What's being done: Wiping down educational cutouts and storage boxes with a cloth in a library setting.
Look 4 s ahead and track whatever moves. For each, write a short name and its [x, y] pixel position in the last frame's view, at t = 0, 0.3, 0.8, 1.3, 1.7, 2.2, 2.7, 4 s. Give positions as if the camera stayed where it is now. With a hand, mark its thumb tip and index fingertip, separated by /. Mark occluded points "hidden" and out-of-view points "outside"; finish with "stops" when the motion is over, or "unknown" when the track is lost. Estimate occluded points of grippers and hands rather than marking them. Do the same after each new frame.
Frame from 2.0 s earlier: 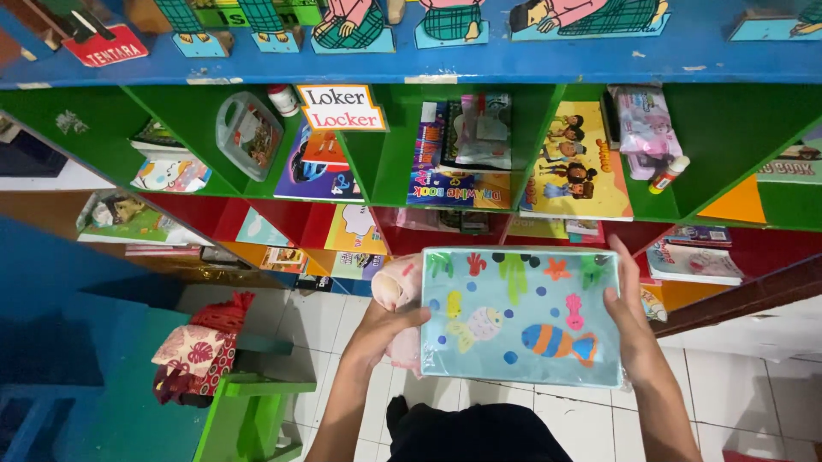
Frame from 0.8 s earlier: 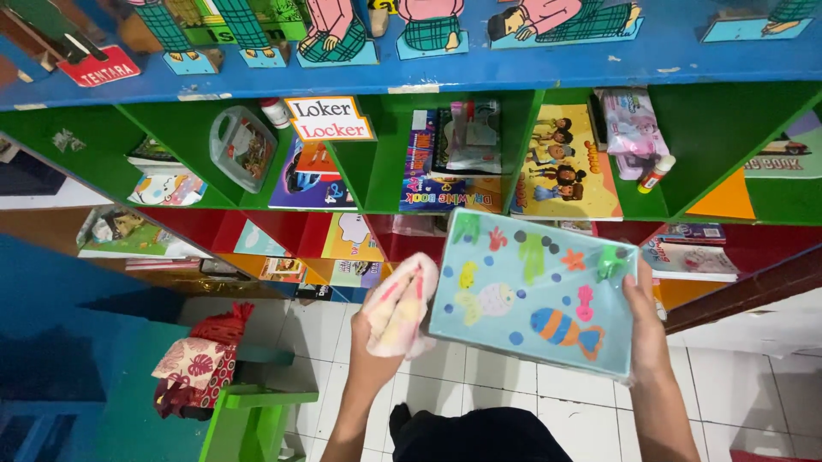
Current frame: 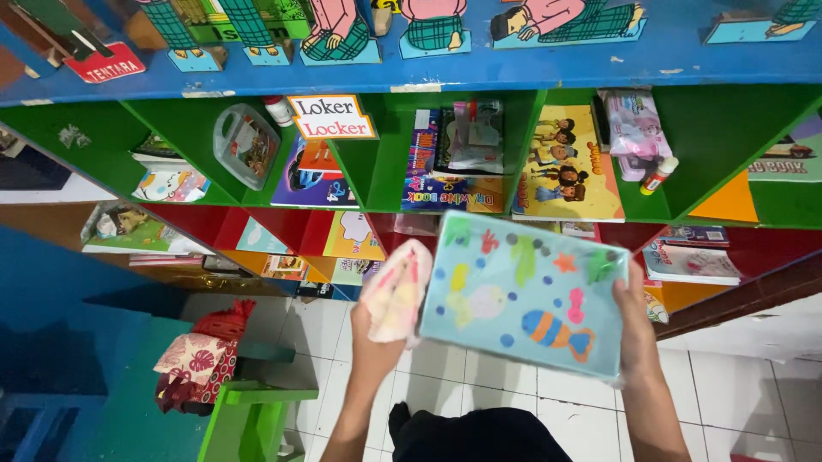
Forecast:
light blue fish diorama box: [525, 296] [549, 276] [499, 288] [498, 320] [499, 325] [502, 314] [528, 297] [533, 277]
pink cloth: [396, 293] [399, 314] [417, 338] [408, 328] [410, 322] [411, 268] [431, 308] [426, 345]
left hand: [419, 302]/[403, 265] [407, 310]/[387, 281] [433, 315]/[421, 291] [431, 316]/[413, 278] [434, 313]/[420, 278] [426, 283]/[418, 258] [449, 326]/[435, 285] [432, 346]/[416, 307]
right hand: [617, 283]/[614, 254] [641, 281]/[638, 255] [569, 338]/[610, 301] [578, 301]/[561, 242] [554, 304]/[554, 259] [556, 293]/[561, 259] [582, 278]/[586, 246] [589, 268]/[585, 234]

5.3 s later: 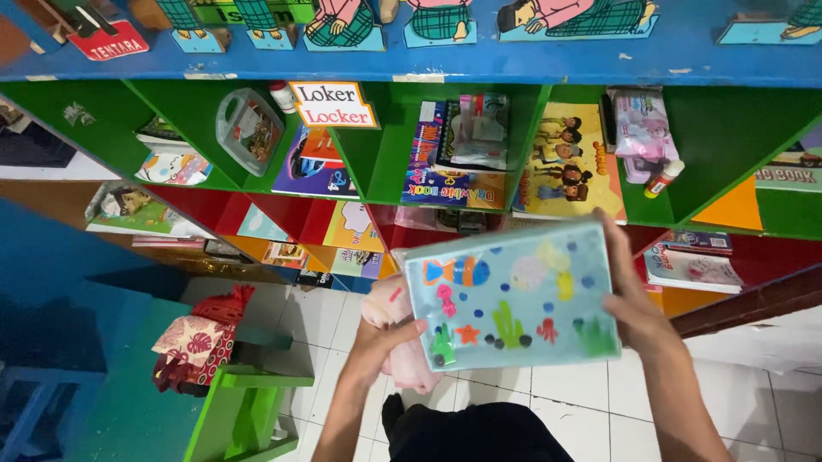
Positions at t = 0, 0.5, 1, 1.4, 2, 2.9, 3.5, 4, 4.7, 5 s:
light blue fish diorama box: [511, 296] [530, 322] [536, 296] [521, 312] [548, 258] [503, 313] [515, 318] [532, 281] [506, 315] [536, 278]
pink cloth: [396, 329] [383, 266] [402, 291] [389, 275] [394, 303] [409, 317] [384, 257] [429, 320] [401, 263] [429, 333]
left hand: [423, 324]/[410, 282] [404, 273]/[388, 251] [421, 292]/[414, 265] [411, 285]/[400, 255] [409, 298]/[393, 285] [439, 310]/[431, 277] [399, 261]/[373, 247] [445, 319]/[440, 286] [424, 279]/[401, 248] [445, 321]/[445, 293]
right hand: [611, 295]/[601, 212] [614, 287]/[613, 251] [629, 277]/[630, 254] [614, 281]/[612, 251] [632, 275]/[641, 253] [562, 296]/[556, 245] [567, 295]/[566, 255] [588, 273]/[595, 237] [560, 294]/[561, 259] [595, 269]/[602, 233]

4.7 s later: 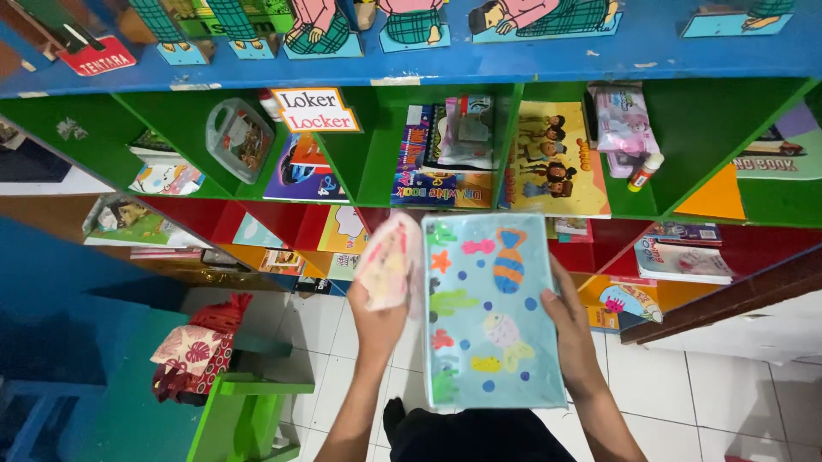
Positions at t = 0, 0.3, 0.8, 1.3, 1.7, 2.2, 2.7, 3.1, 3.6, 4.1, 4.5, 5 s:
light blue fish diorama box: [493, 312] [521, 274] [500, 306] [527, 263] [513, 248] [494, 282] [506, 321] [510, 308] [506, 312] [514, 295] [514, 302] [518, 288]
pink cloth: [389, 263] [415, 330] [399, 265] [420, 329] [442, 352] [400, 354] [394, 333] [398, 328] [382, 257] [387, 294] [383, 301] [389, 297]
left hand: [412, 279]/[388, 249] [430, 318]/[430, 291] [421, 280]/[401, 244] [431, 316]/[437, 296] [438, 337]/[420, 308] [409, 325]/[402, 286] [435, 321]/[419, 279] [434, 305]/[415, 271] [396, 268]/[387, 245] [410, 305]/[391, 263] [411, 315]/[389, 272] [415, 310]/[397, 274]
right hand: [544, 289]/[546, 255] [576, 263]/[584, 228] [557, 286]/[557, 252] [584, 254]/[588, 220] [551, 285]/[566, 254] [614, 293]/[593, 219] [601, 267]/[581, 241] [591, 275]/[584, 243] [594, 278]/[589, 244] [605, 271]/[600, 241] [605, 271]/[597, 244] [610, 264]/[603, 235]

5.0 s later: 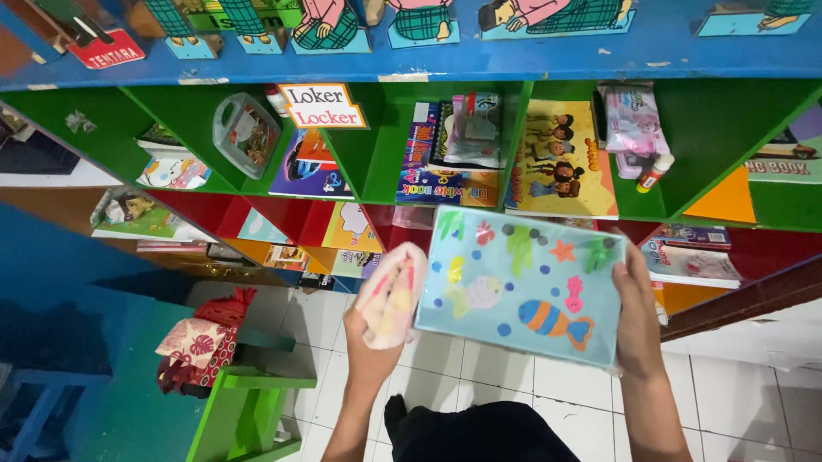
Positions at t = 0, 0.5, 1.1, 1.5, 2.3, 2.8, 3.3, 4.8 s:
light blue fish diorama box: [521, 287] [500, 250] [481, 278] [492, 302] [514, 276] [511, 330] [533, 260] [498, 252]
pink cloth: [392, 295] [414, 308] [392, 306] [396, 301] [463, 326] [475, 252] [506, 334] [496, 334]
left hand: [417, 309]/[400, 272] [409, 293]/[398, 275] [427, 287]/[411, 256] [434, 287]/[406, 260] [467, 352]/[465, 293] [469, 279]/[493, 235] [523, 347]/[528, 303] [511, 358]/[536, 331]
right hand: [616, 266]/[610, 236] [583, 290]/[600, 265] [558, 318]/[541, 256] [538, 302]/[521, 278] [551, 285]/[521, 264] [541, 298]/[518, 276] [571, 287]/[550, 267] [522, 289]/[508, 272]

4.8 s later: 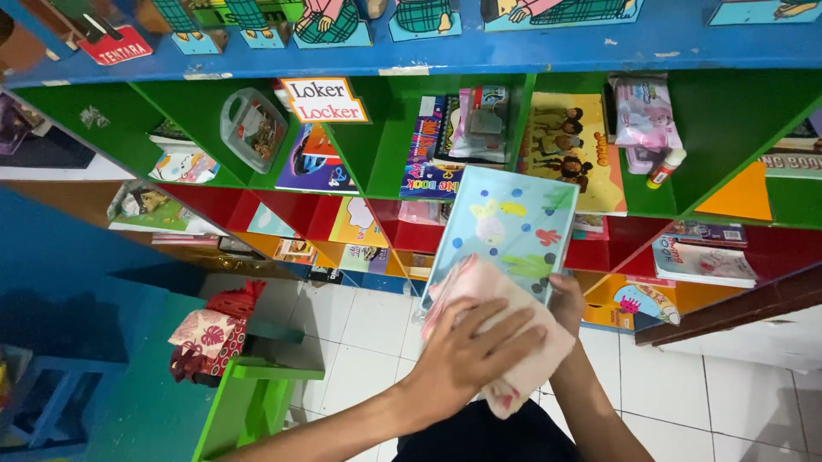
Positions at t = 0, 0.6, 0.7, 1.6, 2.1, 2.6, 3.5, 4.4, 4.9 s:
light blue fish diorama box: [503, 250] [499, 274] [501, 268] [480, 261] [481, 276] [481, 295] [506, 234] [521, 237] [485, 301]
pink cloth: [498, 331] [488, 241] [488, 257] [398, 259] [426, 266] [385, 177] [486, 324] [499, 336] [469, 205]
left hand: [514, 356]/[539, 328] [510, 259]/[527, 239] [509, 278]/[531, 259] [427, 266]/[405, 241] [444, 281]/[428, 251] [414, 195]/[389, 156] [481, 330]/[509, 300] [514, 398]/[521, 310] [482, 224]/[491, 181]
right hand: [527, 287]/[514, 270] [539, 291]/[518, 266] [542, 287]/[519, 261] [527, 263]/[501, 256] [505, 267]/[479, 250] [506, 253]/[487, 245] [509, 242]/[501, 226] [528, 246]/[507, 230] [529, 245]/[510, 234]

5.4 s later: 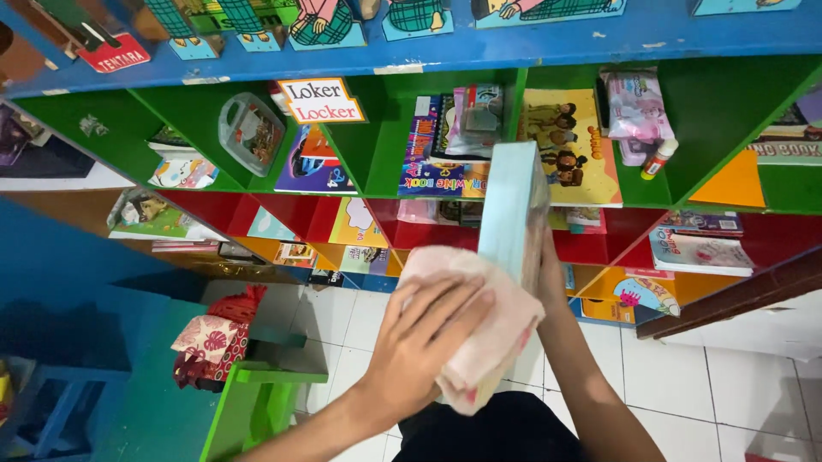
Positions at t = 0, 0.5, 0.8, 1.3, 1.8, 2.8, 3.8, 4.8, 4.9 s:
light blue fish diorama box: [514, 231] [496, 260] [488, 260] [499, 285] [498, 288] [491, 258] [481, 256] [483, 337] [492, 355]
pink cloth: [475, 323] [420, 325] [427, 346] [443, 370] [447, 374] [500, 321] [473, 337] [443, 272] [447, 286]
left hand: [474, 339]/[480, 293] [430, 313]/[426, 270] [410, 304]/[412, 277] [410, 306]/[430, 283] [410, 306]/[453, 296] [515, 354]/[529, 316] [474, 355]/[487, 320] [445, 309]/[458, 248] [458, 321]/[458, 251]
right hand: [547, 230]/[515, 230] [554, 232]/[535, 226] [540, 250]/[526, 234] [571, 270]/[529, 226] [557, 279]/[518, 228] [561, 308]/[528, 246] [511, 352]/[479, 229] [484, 352]/[482, 267] [482, 347]/[475, 274]

